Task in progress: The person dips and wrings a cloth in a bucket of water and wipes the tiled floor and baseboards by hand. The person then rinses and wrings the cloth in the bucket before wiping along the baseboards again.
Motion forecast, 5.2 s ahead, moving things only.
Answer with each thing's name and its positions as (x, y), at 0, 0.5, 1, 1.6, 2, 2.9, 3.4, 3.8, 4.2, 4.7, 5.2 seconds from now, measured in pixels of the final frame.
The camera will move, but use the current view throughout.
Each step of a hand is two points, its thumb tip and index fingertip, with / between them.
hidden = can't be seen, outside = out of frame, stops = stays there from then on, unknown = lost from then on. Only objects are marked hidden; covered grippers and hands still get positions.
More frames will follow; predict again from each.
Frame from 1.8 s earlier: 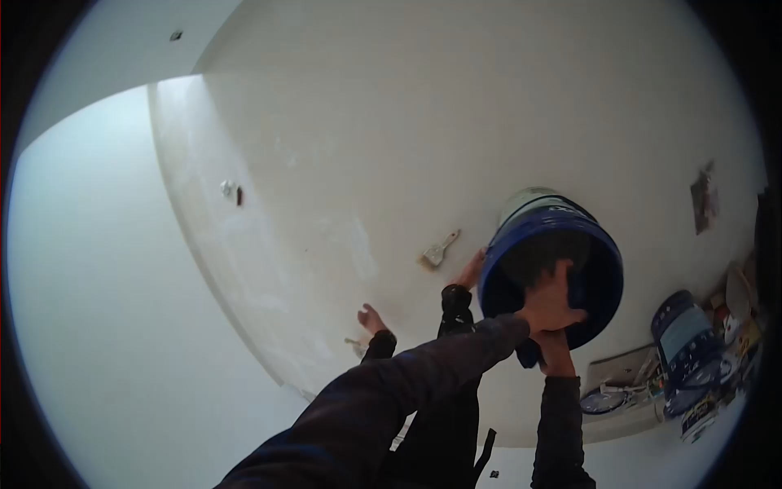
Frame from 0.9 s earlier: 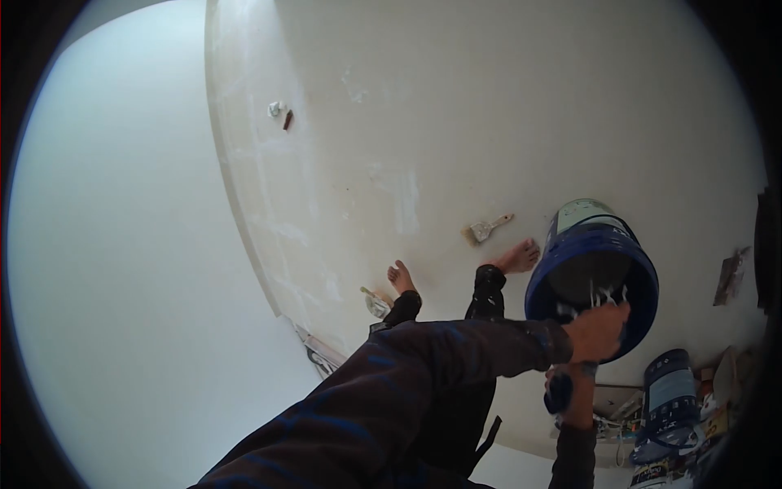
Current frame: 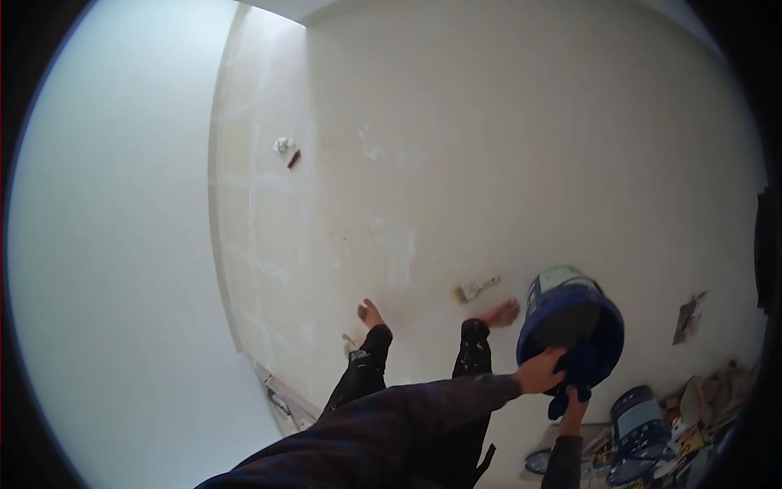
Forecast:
blue cloth rag: (577, 372) (543, 410) (256, 299) (249, 386) (279, 442) (256, 375) (194, 283) (169, 267) (158, 189) (159, 123) (150, 87)
blue bucket with green label: (569, 328) (569, 328) (569, 328) (562, 340) (561, 336) (358, 273) (225, 193) (202, 159) (209, 124) (222, 99) (231, 84)
left hand: (562, 374)/(565, 347) (327, 338)/(330, 326) (267, 325)/(277, 320) (267, 378)/(262, 377) (284, 432)/(283, 433) (254, 376)/(258, 370) (192, 283)/(197, 282) (169, 252)/(177, 257) (159, 195)/(167, 198) (156, 117)/(161, 129) (148, 87)/(151, 85)
right hand: (568, 388)/(578, 376) (555, 415)/(552, 402) (236, 346)/(262, 324) (556, 279)/(560, 278) (591, 356)/(594, 357) (336, 291)/(337, 310) (206, 179)/(203, 192) (184, 149)/(183, 156) (190, 119)/(188, 125) (204, 91)/(200, 95) (206, 85)/(205, 90)

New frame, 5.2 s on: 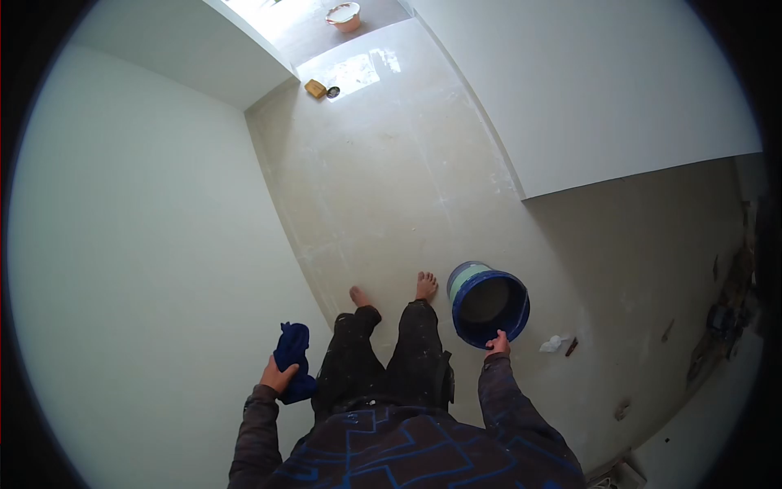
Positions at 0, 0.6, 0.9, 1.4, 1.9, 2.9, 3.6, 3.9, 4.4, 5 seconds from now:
blue cloth rag: (293, 361) (324, 277) (382, 243) (422, 154) (446, 131) (422, 105) (426, 107) (427, 94) stops
left hand: (296, 365)/(281, 351) (328, 291)/(311, 264) (378, 241)/(374, 224) (405, 146)/(405, 141) (421, 124)/(424, 121) (381, 102)/(380, 97) (371, 97)/(368, 94) (373, 90)/(371, 86) (368, 92)/(366, 88) (366, 95)/(364, 91)
right hand: (499, 327)/(498, 333) (493, 329)/(498, 334) (457, 288)/(456, 287) (450, 177)/(453, 179) (477, 154)/(482, 152) (397, 107)/(404, 95) (408, 112)/(409, 101) (408, 98)/(410, 91) stops

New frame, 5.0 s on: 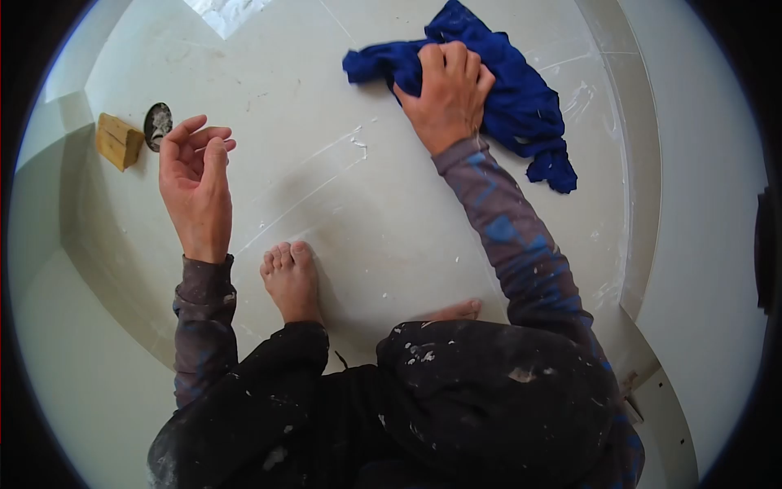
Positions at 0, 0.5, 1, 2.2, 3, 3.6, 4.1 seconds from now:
blue cloth rag: (489, 88) (513, 57) (492, 107) (499, 106) (484, 94) outside outside
left hand: (216, 137)/(204, 120) (226, 147)/(213, 127) (193, 159)/(183, 142) (217, 132)/(207, 113) (211, 115)/(203, 100) (202, 61)/(197, 52) (182, 12)/(180, 7)
right hand: (400, 86)/(420, 60) (420, 29)/outside (421, 156)/(415, 138) (420, 141)/(421, 127) (407, 136)/(373, 128) outside outside

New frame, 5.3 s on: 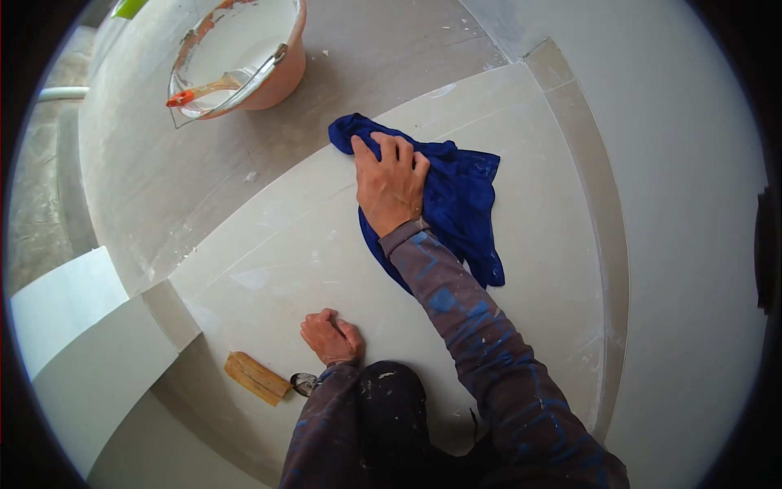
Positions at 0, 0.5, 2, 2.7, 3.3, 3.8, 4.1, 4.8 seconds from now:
blue cloth rag: (437, 193) (513, 147) (468, 163) (425, 193) (446, 172) (473, 165) (511, 152) (490, 162)
right hand: (362, 162)/(358, 139) (480, 88)/(486, 68) (420, 142)/(421, 122) (351, 186)/(349, 172) (405, 137)/(408, 125) (426, 125)/(422, 95) (493, 80)/(505, 57) (452, 119)/(470, 85)

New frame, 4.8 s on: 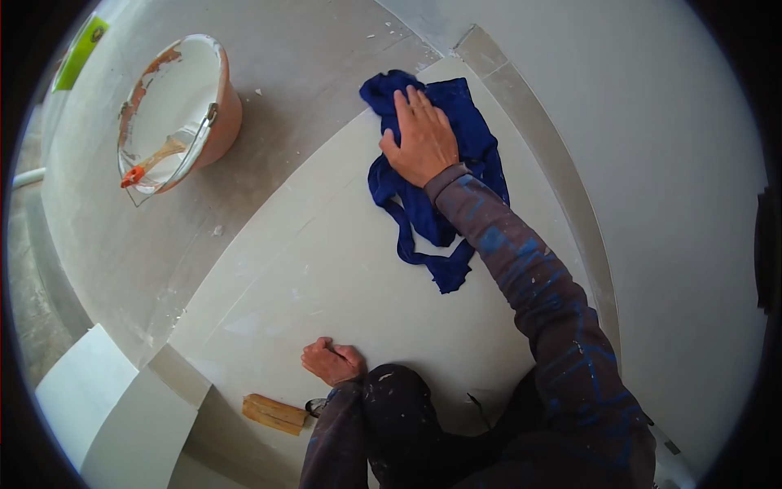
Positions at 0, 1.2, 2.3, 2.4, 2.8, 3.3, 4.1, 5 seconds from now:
blue cloth rag: (437, 165) (461, 157) (477, 170) (478, 179) (481, 179) (499, 216) (483, 198) (511, 244)
right hand: (392, 132)/(403, 94) (436, 106)/(469, 81) (440, 93)/(458, 74) (464, 122)/(484, 110) (451, 99)/(456, 76) (490, 159)/(510, 131) (416, 188)/(410, 150) (511, 193)/(532, 163)

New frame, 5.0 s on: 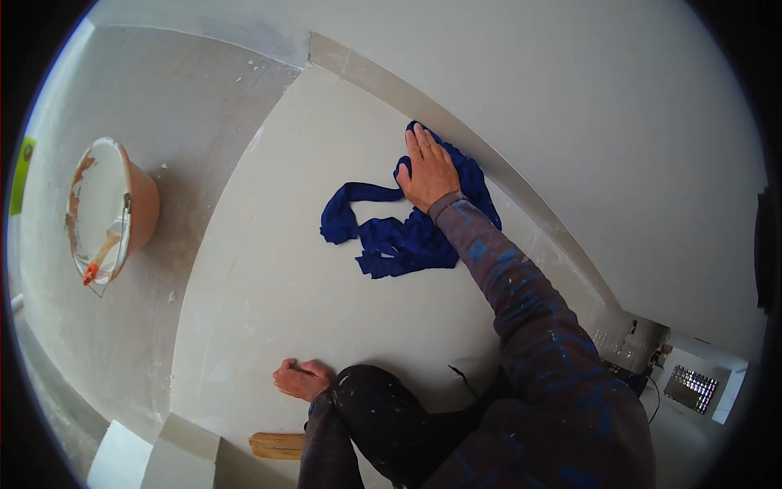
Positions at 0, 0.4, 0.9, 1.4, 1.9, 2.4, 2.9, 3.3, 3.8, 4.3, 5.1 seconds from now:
blue cloth rag: (422, 214) (474, 265) (458, 194) (536, 268) (540, 300) (507, 260) (395, 164) (446, 204) (473, 202) (485, 217) (499, 264)
left hand: (305, 364)/(290, 361) (302, 363)/(289, 360) (303, 362)/(292, 362) (306, 363)/(295, 363) (293, 363)/(282, 362) (511, 283)/(485, 266) (339, 81)/(317, 87) (469, 160)/(459, 159) (461, 162)/(457, 157) (473, 167)/(467, 166) (549, 248)/(545, 243)
right hand: (403, 167)/(413, 131) (504, 236)/(516, 212) (387, 152)/(392, 124) (524, 244)/(526, 219) (584, 318)/(587, 307) (538, 255)/(535, 235) (485, 215)/(484, 199) (528, 254)/(529, 244) (540, 263)/(541, 253) (547, 266)/(551, 253) (566, 265)/(566, 256)

